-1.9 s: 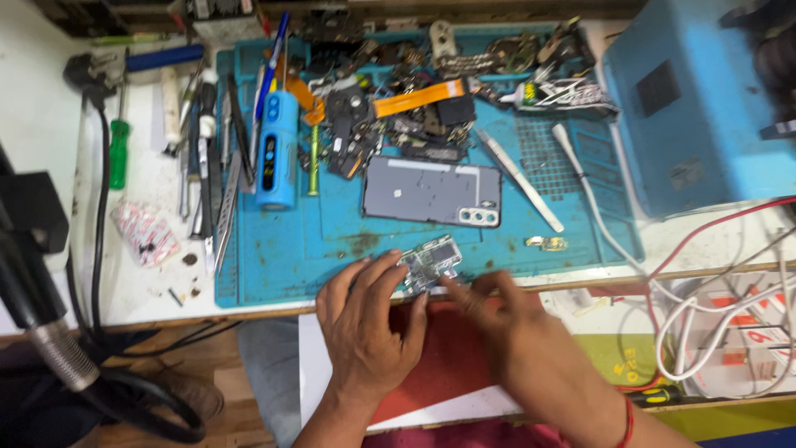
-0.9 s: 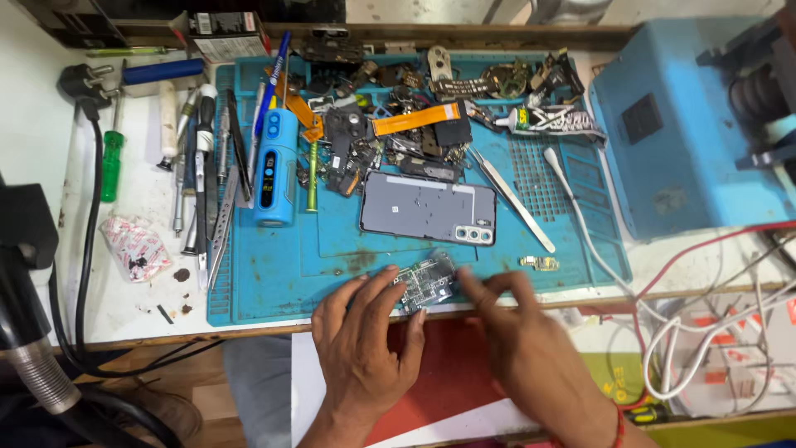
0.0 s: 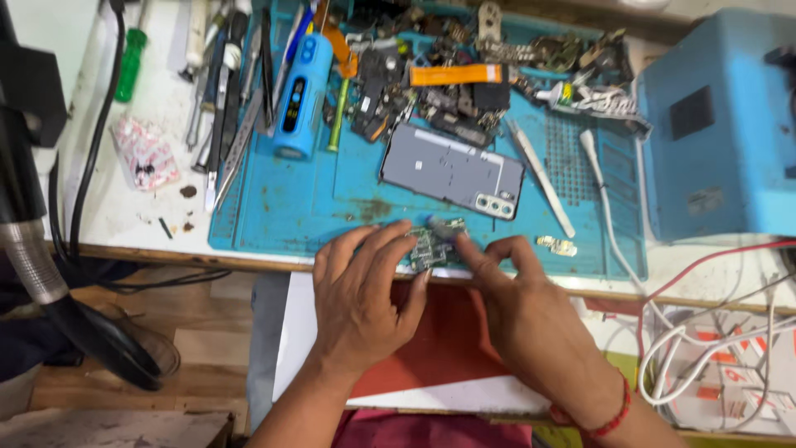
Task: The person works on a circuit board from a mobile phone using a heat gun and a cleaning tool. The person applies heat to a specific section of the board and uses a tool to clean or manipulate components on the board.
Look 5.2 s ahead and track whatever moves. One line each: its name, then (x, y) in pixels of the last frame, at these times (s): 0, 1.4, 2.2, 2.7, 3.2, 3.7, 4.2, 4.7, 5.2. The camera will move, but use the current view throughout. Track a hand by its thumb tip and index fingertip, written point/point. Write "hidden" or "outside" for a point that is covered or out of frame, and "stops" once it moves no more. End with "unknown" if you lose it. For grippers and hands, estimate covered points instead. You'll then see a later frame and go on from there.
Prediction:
small green phone circuit board: (434, 246) (447, 225) (450, 248) (442, 244) (444, 239) (444, 232) (446, 234) (441, 218) (441, 218)
purple and teal toothbrush: (450, 234) (456, 260) (458, 263) (468, 250) (472, 246) (439, 257) (467, 252) (480, 234) (454, 242)
left hand: (421, 273)/(410, 237) (425, 268)/(412, 238) (423, 281)/(407, 248) (420, 278)/(407, 245) (417, 305)/(417, 267) (422, 320)/(424, 268) (420, 319)/(425, 266) (442, 372)/(425, 309) (429, 368)/(422, 307)
right hand: (480, 295)/(467, 242) (499, 320)/(467, 260) (500, 334)/(467, 268) (494, 309)/(480, 251) (493, 311)/(484, 254) (477, 331)/(452, 264) (502, 318)/(480, 257) (511, 292)/(492, 245) (487, 302)/(464, 255)

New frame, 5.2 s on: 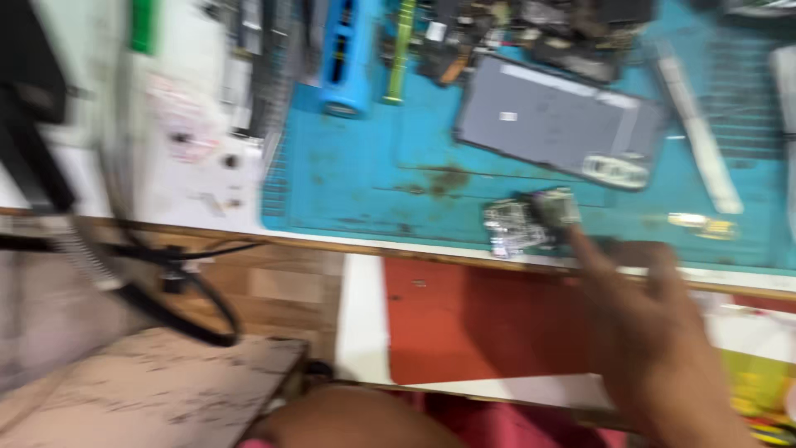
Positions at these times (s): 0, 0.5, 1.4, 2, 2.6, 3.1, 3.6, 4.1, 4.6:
small green phone circuit board: (530, 223) (530, 223) (568, 218) (564, 228) (567, 217) (569, 216) (567, 217) (565, 221) (572, 221)
purple and teal toothbrush: (560, 218) (571, 217) (559, 250) (590, 212) (558, 254) (601, 221) (595, 237) (586, 205) (572, 234)
left hand: (529, 409)/(519, 322) (587, 421)/(573, 328) (541, 254)/(518, 194) (537, 262)/(516, 203) (537, 256)/(519, 198) (547, 249)/(517, 198) stops
right hand: (602, 296)/(574, 236) (612, 300)/(587, 244) (611, 335)/(566, 241) (639, 303)/(620, 225) (614, 339)/(570, 252) (635, 292)/(622, 223) (659, 330)/(620, 239) (641, 298)/(621, 214) (621, 322)/(592, 230)

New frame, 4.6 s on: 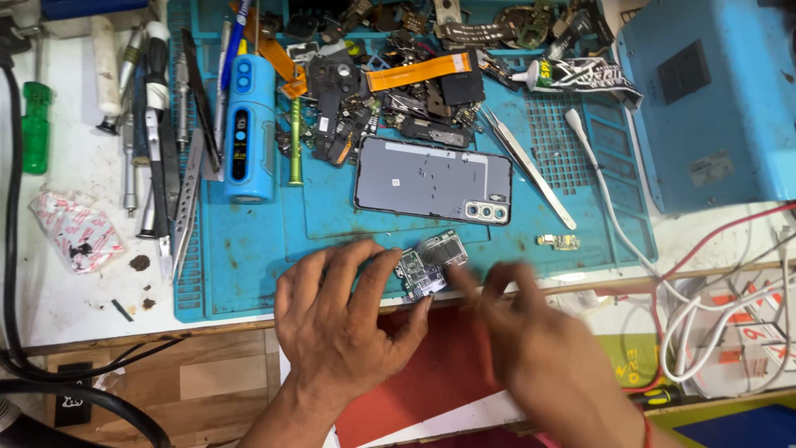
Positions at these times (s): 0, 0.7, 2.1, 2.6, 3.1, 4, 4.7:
small green phone circuit board: (430, 264) (431, 263) (423, 291) (426, 292) (431, 260) stops
purple and teal toothbrush: (446, 269) (450, 269) (448, 285) (452, 270) (463, 237) (454, 256) (439, 280)
left hand: (423, 293)/(393, 253) (425, 292)/(391, 246) (417, 321)/(390, 280) (418, 320)/(392, 280) (424, 285)/(395, 247) stops
right hand: (500, 334)/(459, 263) (508, 329)/(466, 264) (495, 340)/(457, 286) (501, 332)/(465, 273) (505, 296)/(478, 241) (514, 339)/(474, 261) (497, 341)/(444, 272)

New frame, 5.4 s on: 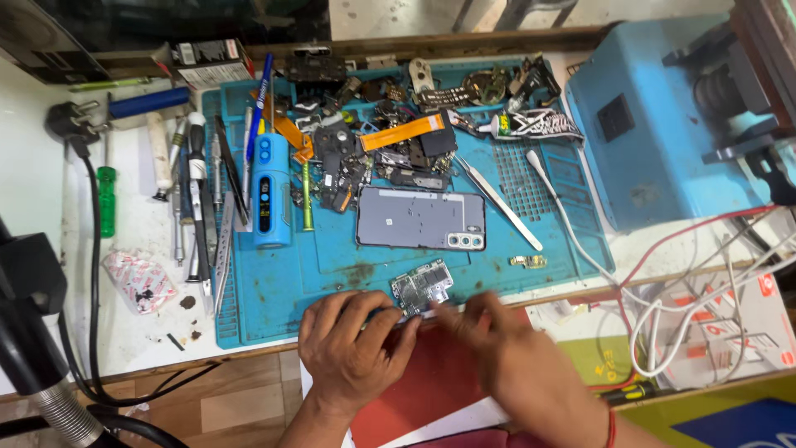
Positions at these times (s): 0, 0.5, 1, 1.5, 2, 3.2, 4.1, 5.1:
purple and teal toothbrush: (435, 310) (444, 280) (429, 271) (434, 299) (450, 288) (438, 309) (443, 305) (434, 340)
left hand: (414, 315)/(396, 314) (413, 317)/(395, 289) (415, 314)/(393, 286) (415, 318)/(393, 290) (417, 317)/(394, 313) (416, 321)/(394, 293) (418, 320)/(395, 291) (429, 369)/(406, 335)
right hand: (485, 350)/(437, 301) (483, 330)/(456, 279) (484, 319)/(448, 272) (495, 348)/(448, 294) (503, 337)/(464, 285) (486, 357)/(449, 305) (494, 366)/(452, 301) (447, 365)/(457, 297)

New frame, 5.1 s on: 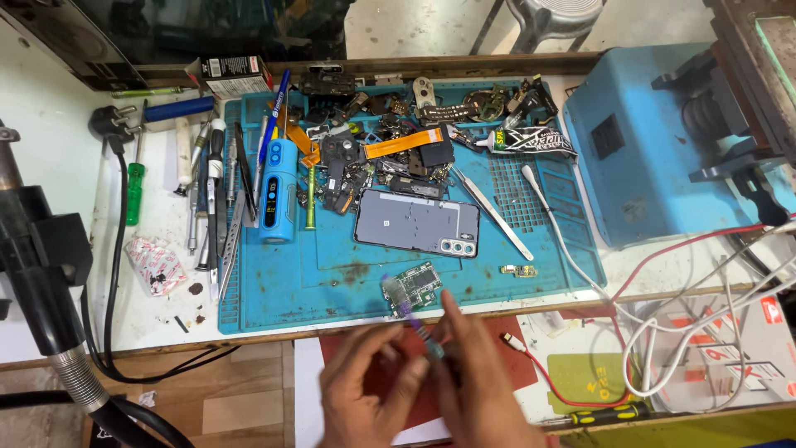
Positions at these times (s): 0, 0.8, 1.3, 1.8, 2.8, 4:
purple and teal toothbrush: (425, 336) (401, 329) (391, 322) (378, 315) (375, 307) (384, 303)
left hand: (418, 362)/(397, 329) (377, 363)/(390, 329) (376, 361)/(388, 325) (361, 361)/(371, 321) (361, 358)/(368, 316) (366, 355)/(375, 310)
right hand: (438, 362)/(448, 295) (434, 315)/(431, 257) (438, 307)/(430, 260) (440, 308)/(433, 264) (442, 311)/(433, 265) (445, 313)/(437, 267)

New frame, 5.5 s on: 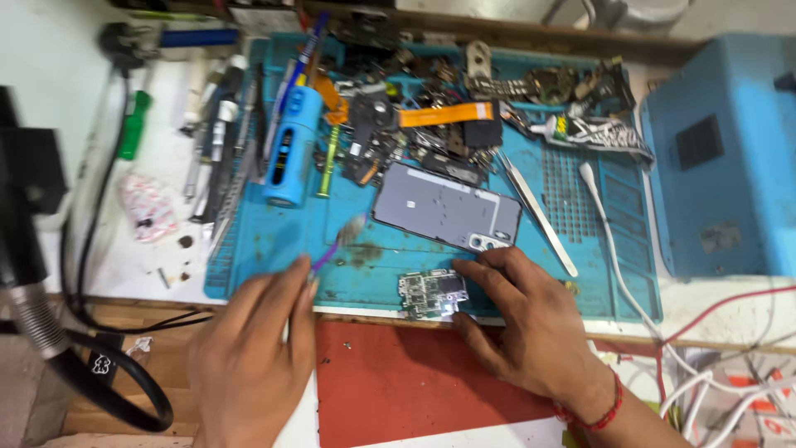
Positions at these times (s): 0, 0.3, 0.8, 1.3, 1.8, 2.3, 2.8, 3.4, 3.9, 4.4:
small green phone circuit board: (432, 294) (432, 294) (433, 302) (436, 304) (436, 304) (445, 307) (453, 303) stops
purple and teal toothbrush: (315, 268) (308, 213) (325, 208) stops
black heat gun with hose: (12, 199) (12, 199) (9, 143) (307, 342) outside (299, 253) (304, 295) (327, 310) (316, 302) (324, 310)
left hand: (308, 288)/(301, 258) (332, 219)/(290, 180) outside/(6, 219) (209, 388)/(233, 346) outside/(453, 403) (328, 221)/(329, 246) (343, 260)/(348, 282) (370, 281)/(364, 301) (356, 269)/(351, 286) (381, 266)/(380, 281)
right hand: (461, 320)/(462, 262) (460, 316)/(461, 264) (463, 322)/(459, 267) (573, 319)/(546, 216) (473, 388)/(478, 359) (474, 330)/(471, 273) (482, 319)/(480, 271) (471, 341)/(478, 267) (477, 333)/(489, 254) (486, 333)/(491, 251)

